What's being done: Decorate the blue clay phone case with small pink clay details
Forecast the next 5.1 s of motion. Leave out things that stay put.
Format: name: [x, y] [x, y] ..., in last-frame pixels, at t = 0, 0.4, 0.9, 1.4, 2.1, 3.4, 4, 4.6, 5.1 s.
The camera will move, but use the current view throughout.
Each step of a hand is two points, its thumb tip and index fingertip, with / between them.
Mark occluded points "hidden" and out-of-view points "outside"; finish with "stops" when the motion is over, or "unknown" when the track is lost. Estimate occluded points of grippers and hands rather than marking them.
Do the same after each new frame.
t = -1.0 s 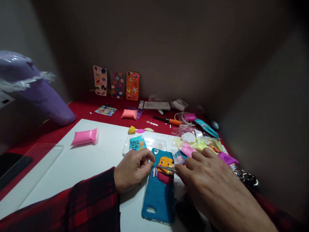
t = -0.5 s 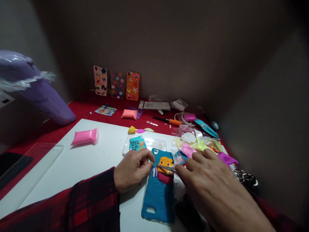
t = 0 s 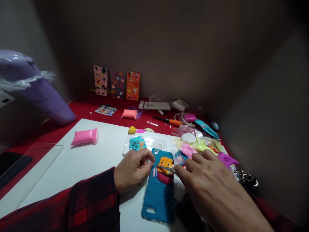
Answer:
red-handled scissors: [172, 171] [172, 170] [172, 171] [172, 171] [176, 157] [198, 151] [205, 170] stops
left hand: [151, 164]/[153, 166] [151, 164]/[152, 166] [150, 164]/[153, 166] [150, 164]/[153, 166] [153, 162]/[151, 163] [154, 163]/[149, 165] [171, 206]/[164, 203] [170, 211]/[169, 210] [171, 206]/[163, 209]
right hand: [184, 174]/[177, 173] [191, 174]/[184, 179] [189, 176]/[182, 177] [186, 174]/[180, 178] [183, 161]/[177, 159] [198, 154]/[197, 152] [169, 218]/[164, 211] [174, 215]/[169, 222] [172, 216]/[167, 218]

